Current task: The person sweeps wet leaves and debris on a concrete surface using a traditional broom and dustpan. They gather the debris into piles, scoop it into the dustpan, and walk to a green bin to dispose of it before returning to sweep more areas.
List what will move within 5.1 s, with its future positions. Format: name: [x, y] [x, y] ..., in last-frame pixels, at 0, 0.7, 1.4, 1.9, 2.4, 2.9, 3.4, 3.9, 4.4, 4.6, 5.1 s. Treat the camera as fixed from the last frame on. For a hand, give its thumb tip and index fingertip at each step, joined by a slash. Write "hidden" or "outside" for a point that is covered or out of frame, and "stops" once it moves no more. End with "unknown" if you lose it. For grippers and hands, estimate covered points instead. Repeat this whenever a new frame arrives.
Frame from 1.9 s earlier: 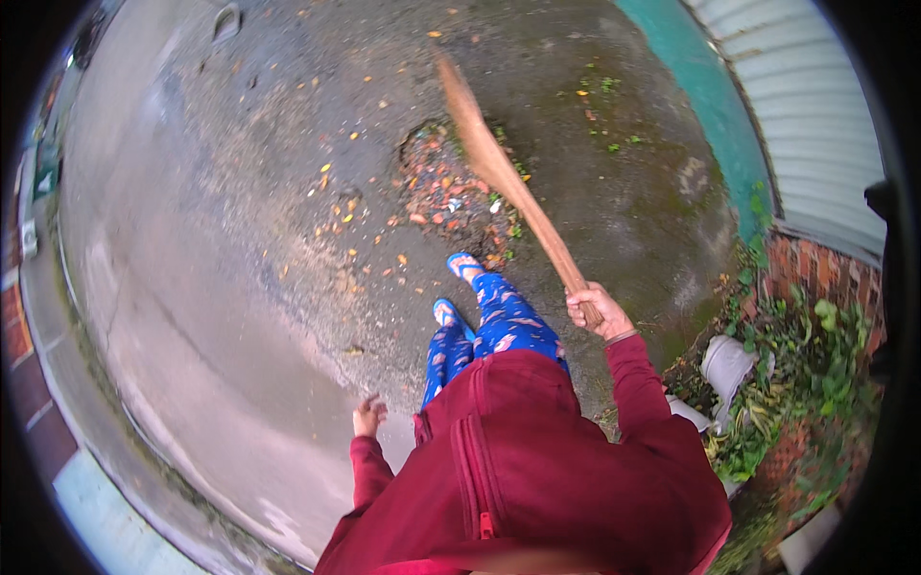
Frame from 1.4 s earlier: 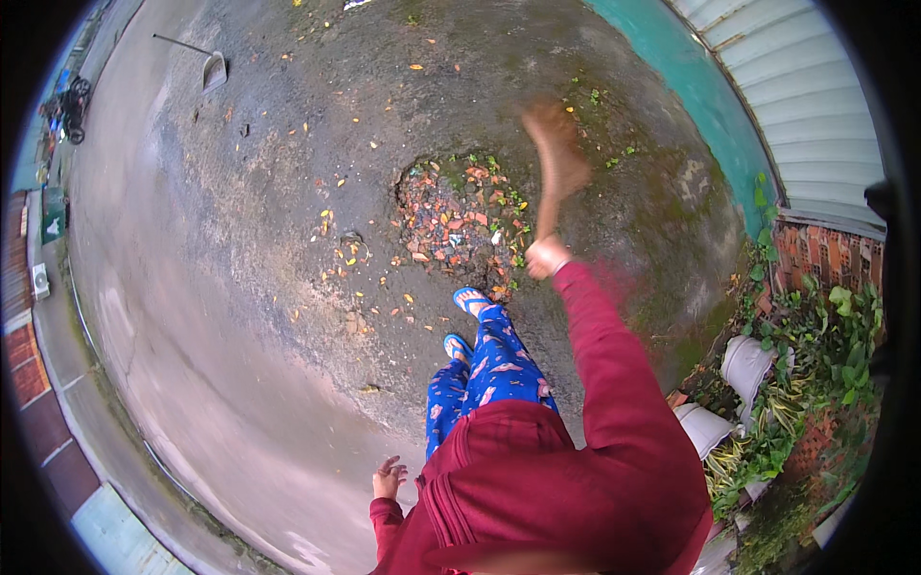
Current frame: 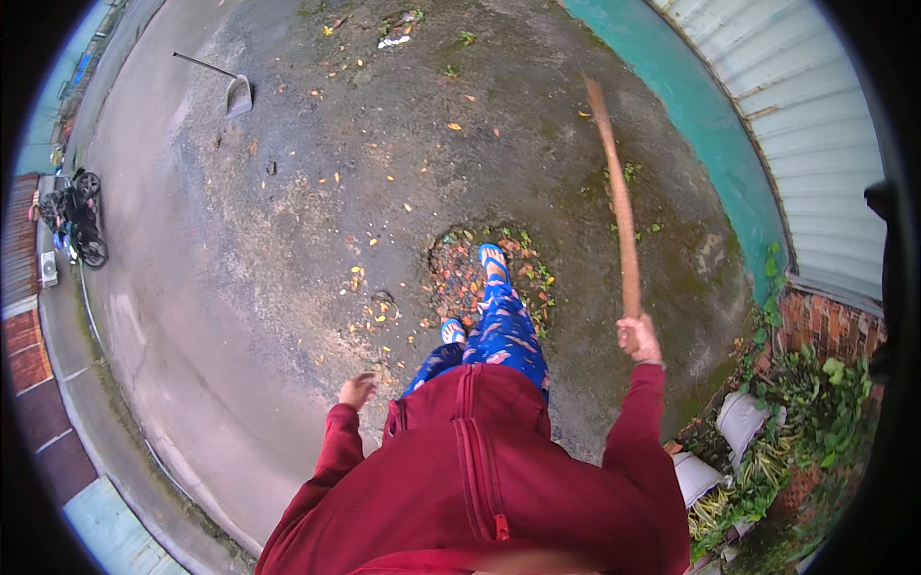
brown straw broom: [620, 201] [416, 201] [508, 74] [384, 103] outside [331, 62] outside [319, 48] outside outside [304, 37]
left hand: [369, 385]/[372, 375] [389, 386]/[392, 378] [444, 426]/[441, 424] [393, 300]/[392, 299] [409, 248]/[382, 260] [382, 205]/[369, 223] [337, 219]/[349, 228] [356, 168]/[358, 181] [327, 131]/[332, 137] [355, 140]/[358, 148] [334, 92]/[335, 101]
right hand: [623, 321]/[628, 318] [486, 276]/[484, 270] [506, 135]/[511, 134] [463, 149]/[468, 146] [468, 10]/[472, 10] [387, 69]/[394, 67] outside [376, 32]/[380, 33] outside outside outside

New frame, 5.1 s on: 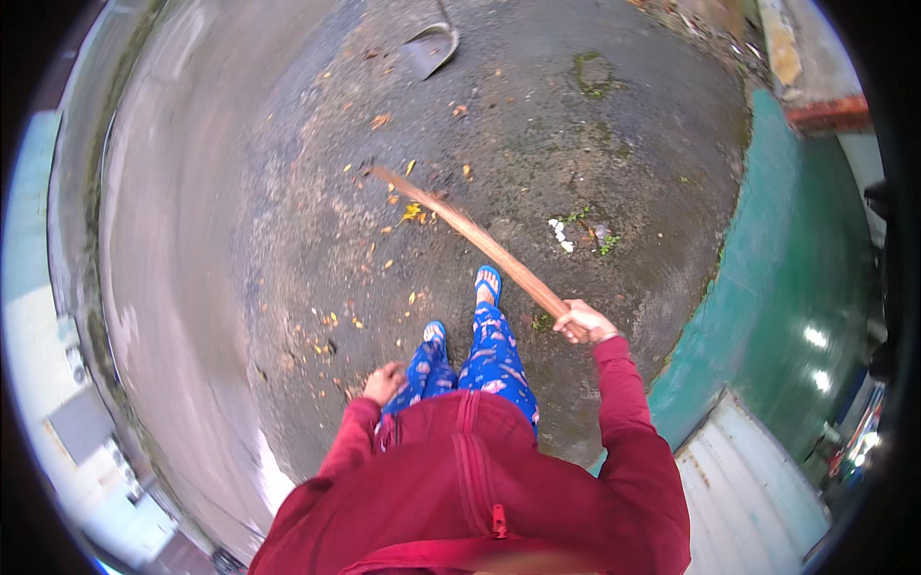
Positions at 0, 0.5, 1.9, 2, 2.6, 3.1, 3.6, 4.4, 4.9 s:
brown straw broom: [481, 239] [565, 123] [417, 242] [419, 229] [626, 130] [453, 184] [566, 66] [400, 118] [382, 148]
left hand: [402, 377]/[401, 365] [407, 419]/[408, 411] [418, 367]/[418, 358] [403, 344]/[403, 333] [388, 368]/[391, 358] [384, 324]/[387, 314] [412, 384]/[413, 373] [435, 370]/[432, 361] [464, 387]/[461, 378]
right hand: [556, 327]/[556, 313] [584, 198]/[587, 196] [516, 270]/[516, 266] [543, 270]/[535, 263] [611, 188]/[612, 190] [542, 250]/[545, 245] [570, 122]/[570, 125] [484, 151]/[485, 144] [474, 121]/[470, 122]

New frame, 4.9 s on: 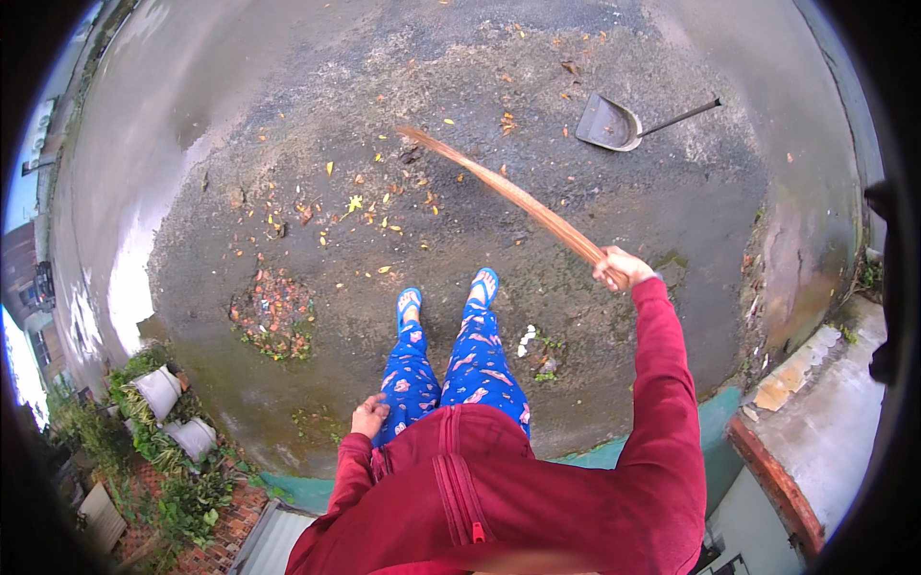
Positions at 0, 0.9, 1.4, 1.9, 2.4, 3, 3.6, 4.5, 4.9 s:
brown straw broom: [515, 194] [564, 159] [433, 225] [484, 269] [355, 284] [294, 334] [334, 346] [397, 366] [317, 331]
left hand: [382, 409]/[383, 398] [406, 404]/[408, 392] [450, 302]/[447, 309] [509, 308]/[504, 308] [388, 330]/[381, 316] [334, 353]/[332, 346] [378, 316]/[381, 318] [429, 320]/[435, 321] [361, 322]/[361, 317]
right hand: [592, 276]/[587, 263] [614, 248]/[613, 239] [490, 306]/[491, 296] [470, 345]/[473, 347] [358, 374]/[363, 379] [344, 406]/[346, 401] [366, 344]/[370, 341] [411, 344]/[415, 339] [392, 367]/[395, 365]

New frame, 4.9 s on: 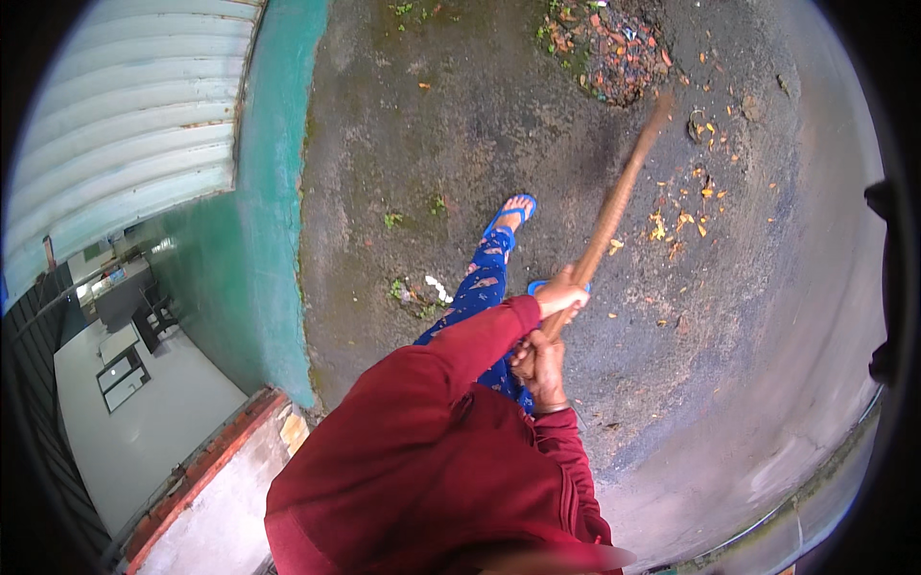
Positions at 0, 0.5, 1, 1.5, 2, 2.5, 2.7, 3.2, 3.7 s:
brown straw broom: [609, 223] [376, 165] [491, 119] [645, 223] [637, 129] [620, 65] [627, 72] [653, 19] [693, 97]
left hand: [583, 300]/[583, 274] [399, 199]/[391, 188] [455, 188]/[457, 153] [621, 272]/[618, 234] [635, 169]/[632, 169] [621, 106]/[610, 89] [615, 104]/[606, 87] [650, 51]/[646, 44] [674, 123]/[669, 92]
right hand: [526, 334]/[526, 337] [555, 277]/[552, 276] [632, 382]/[631, 381] [558, 445]/[555, 445] [628, 409]/[629, 407] [712, 324]/[707, 323] [727, 305]/[724, 302] [694, 342]/[690, 340] [649, 343]/[646, 341]

